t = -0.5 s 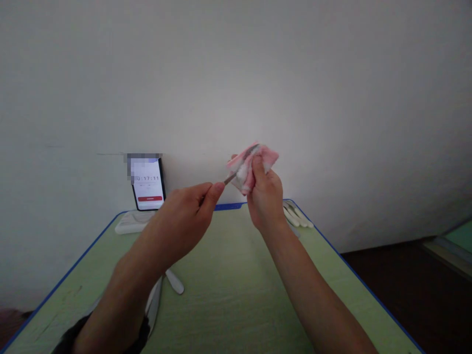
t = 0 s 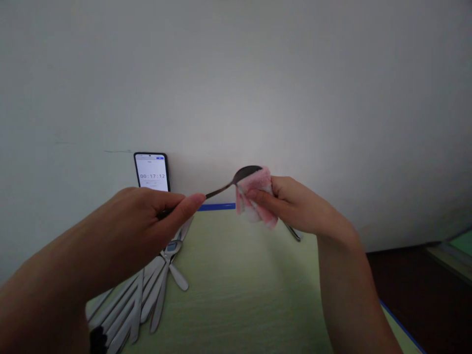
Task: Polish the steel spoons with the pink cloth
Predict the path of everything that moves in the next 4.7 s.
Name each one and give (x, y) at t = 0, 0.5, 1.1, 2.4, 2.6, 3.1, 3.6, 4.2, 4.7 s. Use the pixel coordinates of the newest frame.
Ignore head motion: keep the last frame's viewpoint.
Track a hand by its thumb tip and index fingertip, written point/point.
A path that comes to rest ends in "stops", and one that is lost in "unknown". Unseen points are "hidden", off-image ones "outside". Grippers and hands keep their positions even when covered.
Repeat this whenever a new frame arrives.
pink and white cloth: (255, 195) (256, 166) (271, 167) (273, 162) (281, 166) (261, 167) (260, 168) (243, 179) (262, 170)
steel spoon: (216, 192) (246, 172) (257, 184) (260, 177) (257, 184) (250, 189) (243, 198) (234, 206) (241, 189)
left hand: (202, 201)/(182, 231) (238, 186)/(222, 222) (239, 207)/(228, 228) (246, 194)/(227, 225) (241, 194)/(219, 223) (248, 206)/(234, 237) (242, 216)/(236, 236) (238, 225)/(231, 241) (230, 203)/(227, 217)
right hand: (247, 192)/(260, 212) (250, 154)/(222, 168) (287, 147)/(263, 152) (290, 147)/(273, 152) (309, 150)/(287, 150) (276, 153)/(257, 159) (279, 149)/(252, 158) (244, 164)/(233, 178) (266, 158)/(255, 177)

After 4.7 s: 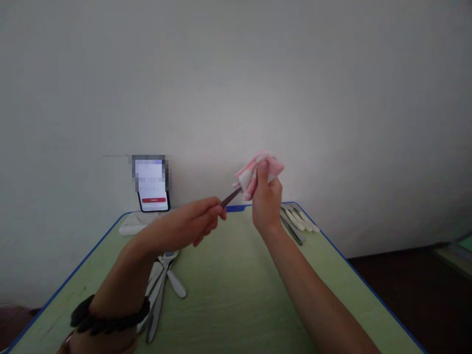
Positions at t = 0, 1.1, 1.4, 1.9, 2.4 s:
pink and white cloth: (257, 173) (258, 170) (252, 167) (249, 168) (247, 170)
steel spoon: (237, 193) (252, 182) (247, 184) stops
left hand: (225, 208)/(222, 222) (235, 200)/(226, 233) (244, 203)/(233, 228) (243, 200)/(234, 223) (243, 213)/(229, 230)
right hand: (261, 161)/(251, 180) (270, 144)/(244, 164) (264, 151)/(237, 171) (262, 149)/(238, 170) (267, 146)/(238, 164)

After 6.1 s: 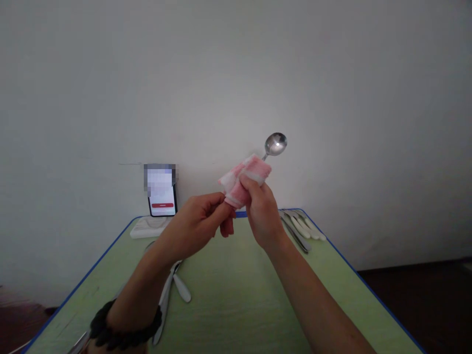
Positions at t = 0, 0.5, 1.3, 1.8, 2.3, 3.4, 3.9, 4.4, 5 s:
pink and white cloth: (245, 180) (243, 180) (241, 181) (240, 183) (248, 183) (265, 179) (249, 177) (247, 214) (249, 178)
steel spoon: (249, 180) (249, 180) (244, 179) (240, 184) (250, 184) (253, 189) (233, 196) (227, 218) (229, 199)
left hand: (235, 203)/(232, 224) (240, 206)/(233, 228) (242, 215)/(231, 232) (246, 215)/(230, 236) (247, 215)/(232, 235) (247, 209)/(239, 231) (230, 197)/(223, 226) (223, 223)/(205, 245) (225, 203)/(212, 228)
right hand: (242, 172)/(239, 186) (238, 173)/(236, 182) (240, 174)/(234, 188) (243, 174)/(232, 190) (251, 173)/(241, 187) (281, 163)/(262, 167) (245, 169)/(241, 185) (241, 219)/(243, 226) (247, 168)/(245, 176)

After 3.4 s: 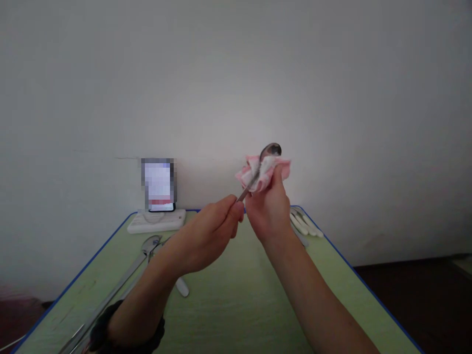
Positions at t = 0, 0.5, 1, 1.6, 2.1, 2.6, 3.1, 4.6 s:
pink and white cloth: (263, 174) (247, 172) (245, 209) (247, 173) (234, 172) (240, 171) (239, 175) (246, 174)
steel spoon: (251, 184) (230, 191) (224, 213) (226, 193) (218, 188) (220, 191) (220, 193) (231, 190)
left hand: (245, 204)/(236, 226) (228, 192)/(221, 220) (221, 218)/(202, 239) (223, 197)/(209, 222) (220, 193)/(208, 216) (219, 198)/(206, 220) (222, 196)/(209, 219) (234, 195)/(237, 212)
right hand: (280, 158)/(261, 163) (243, 164)/(239, 180) (238, 214)/(240, 220) (245, 162)/(243, 171) (238, 170)/(228, 187) (237, 168)/(237, 187) (232, 168)/(230, 188) (245, 160)/(235, 169)

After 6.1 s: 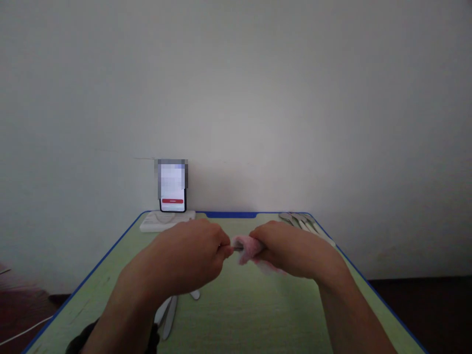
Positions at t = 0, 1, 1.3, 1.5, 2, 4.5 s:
pink and white cloth: (251, 252) (255, 183) (251, 183) (257, 179) (279, 173) (264, 269)
steel spoon: (236, 249) (229, 202) (237, 191) (240, 191) (253, 201) (237, 248)
left hand: (229, 245)/(220, 265) (221, 205)/(219, 221) (237, 197)/(232, 216) (245, 197)/(238, 216) (241, 219)/(236, 238) (231, 238)/(205, 252)
right hand: (250, 256)/(252, 266) (250, 186)/(245, 188) (259, 178)/(243, 193) (263, 174)/(251, 191) (280, 166)/(279, 173) (263, 268)/(253, 285)

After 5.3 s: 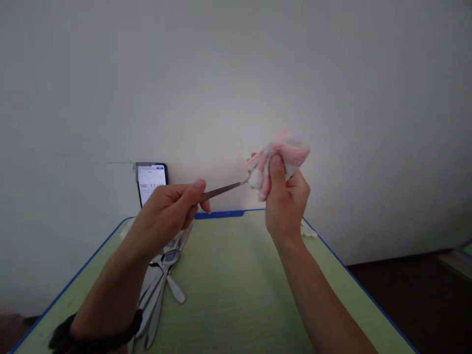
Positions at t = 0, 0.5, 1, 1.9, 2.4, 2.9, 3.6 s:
pink and white cloth: (276, 162) (249, 181) (240, 199) (224, 232) (249, 236) (240, 236) (241, 237)
steel spoon: (233, 186) (237, 194) hidden hidden (225, 226) (219, 225) (218, 223)
left hand: (204, 184)/(205, 211) (230, 199)/(227, 219) (216, 204)/(207, 225) (224, 207)/(206, 236) (224, 210)/(204, 229) (216, 208)/(199, 234) (226, 221)/(212, 245)
right hand: (277, 157)/(257, 164) (258, 167)/(237, 174) unknown

